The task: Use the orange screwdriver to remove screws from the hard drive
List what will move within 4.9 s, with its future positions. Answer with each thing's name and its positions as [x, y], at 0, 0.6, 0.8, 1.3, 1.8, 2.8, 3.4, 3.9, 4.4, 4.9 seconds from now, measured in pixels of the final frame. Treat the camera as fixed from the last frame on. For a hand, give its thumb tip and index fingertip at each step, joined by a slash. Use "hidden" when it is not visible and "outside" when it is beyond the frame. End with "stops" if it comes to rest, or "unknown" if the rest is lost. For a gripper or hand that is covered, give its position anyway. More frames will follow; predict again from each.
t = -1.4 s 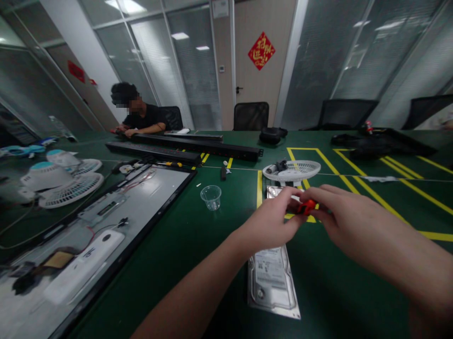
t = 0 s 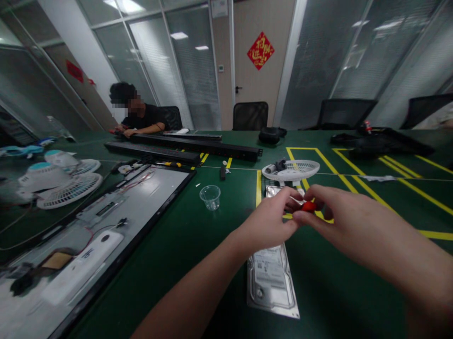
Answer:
left hand: [305, 220]/[308, 203] [313, 225]/[311, 206] [311, 226]/[307, 212] [310, 223]/[308, 199] [313, 227]/[307, 210] [303, 218]/[308, 203] [311, 226]/[307, 209] [310, 223]/[310, 200] [306, 217]/[307, 197] [311, 225]/[309, 209]
right hand: [299, 212]/[304, 206] [302, 208]/[305, 209] [296, 209]/[308, 212] [314, 205]/[296, 197] [295, 206]/[312, 212] [313, 209]/[297, 200] [296, 209]/[309, 211] [311, 205]/[297, 201] [304, 208]/[296, 199] [300, 206]/[298, 206]

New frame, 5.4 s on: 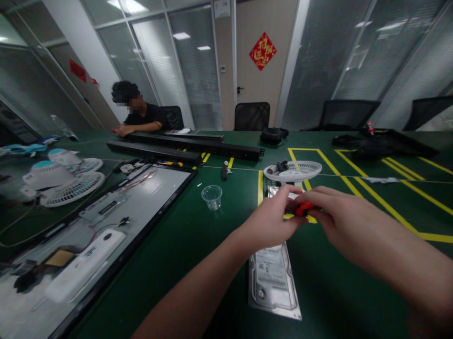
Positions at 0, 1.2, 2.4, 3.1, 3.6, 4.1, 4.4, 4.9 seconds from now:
left hand: [307, 221]/[308, 196] [312, 225]/[310, 209] [308, 224]/[309, 205] [308, 224]/[311, 209] [315, 224]/[311, 200] [308, 222]/[309, 199] [316, 226]/[313, 203] [308, 222]/[309, 200]
right hand: [314, 210]/[291, 201] [302, 209]/[304, 209] [297, 210]/[304, 206] [301, 210]/[302, 210] [313, 210]/[293, 201] [309, 210]/[296, 198] [310, 210]/[296, 205] [315, 210]/[290, 200]

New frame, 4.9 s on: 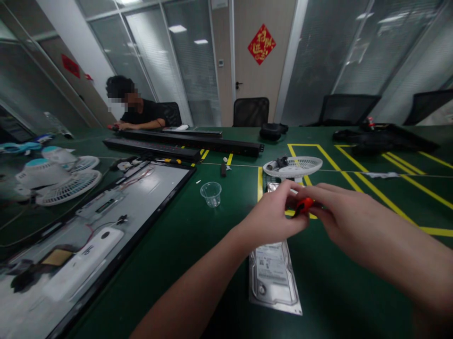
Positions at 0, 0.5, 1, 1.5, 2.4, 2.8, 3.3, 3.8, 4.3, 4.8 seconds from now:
left hand: [309, 217]/[310, 195] [305, 218]/[311, 196] [314, 220]/[313, 198] [310, 216]/[309, 191] [319, 223]/[311, 202] [311, 218]/[308, 198] [313, 220]/[311, 206] [308, 216]/[311, 202] [310, 215]/[310, 208] [310, 219]/[309, 209]
right hand: [317, 205]/[291, 195] [301, 205]/[297, 198] [310, 206]/[296, 200] [313, 204]/[290, 197] [312, 203]/[299, 202] [306, 206]/[300, 196] [304, 202]/[308, 206] [317, 206]/[294, 199] [308, 204]/[304, 200] [300, 202]/[308, 205]

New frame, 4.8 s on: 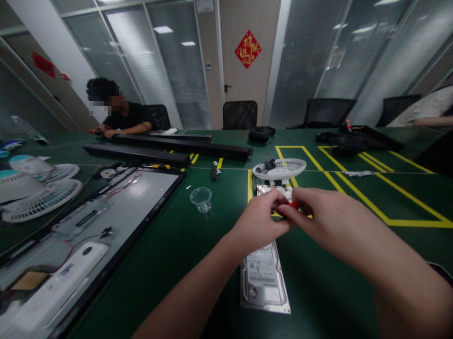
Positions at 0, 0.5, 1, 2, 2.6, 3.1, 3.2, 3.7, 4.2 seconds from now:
left hand: [294, 222]/[293, 212] [295, 221]/[295, 202] [293, 221]/[294, 199] [297, 222]/[296, 205] [293, 216]/[293, 196] [289, 221]/[291, 200] [293, 219]/[291, 198] [293, 221]/[295, 202] [296, 218]/[296, 195]
right hand: [285, 205]/[292, 208] [292, 206]/[282, 204] [295, 209]/[280, 199] [289, 208]/[284, 206] [298, 206]/[276, 199] [286, 210]/[288, 199] [293, 207]/[279, 195] [280, 207]/[292, 205] [295, 204]/[279, 201]

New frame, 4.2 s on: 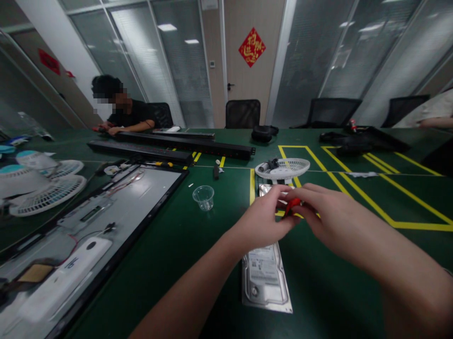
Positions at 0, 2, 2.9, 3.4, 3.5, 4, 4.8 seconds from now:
left hand: [300, 218]/[300, 195] [294, 215]/[296, 192] [296, 215]/[299, 197] [300, 221]/[299, 204] [296, 219]/[298, 200] [302, 222]/[300, 198] [299, 218]/[300, 203]

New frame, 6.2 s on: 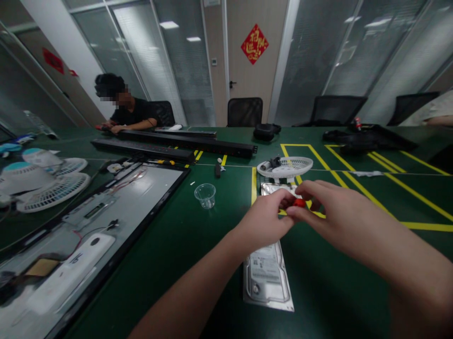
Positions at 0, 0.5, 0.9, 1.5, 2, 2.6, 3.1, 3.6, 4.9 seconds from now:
right hand: [291, 207]/[296, 203] [293, 205]/[296, 205] [293, 209]/[294, 202] [291, 203]/[303, 206] [306, 204]/[297, 205] [291, 207]/[296, 202] [291, 204]/[298, 206] [305, 204]/[293, 201] [289, 205]/[301, 207]

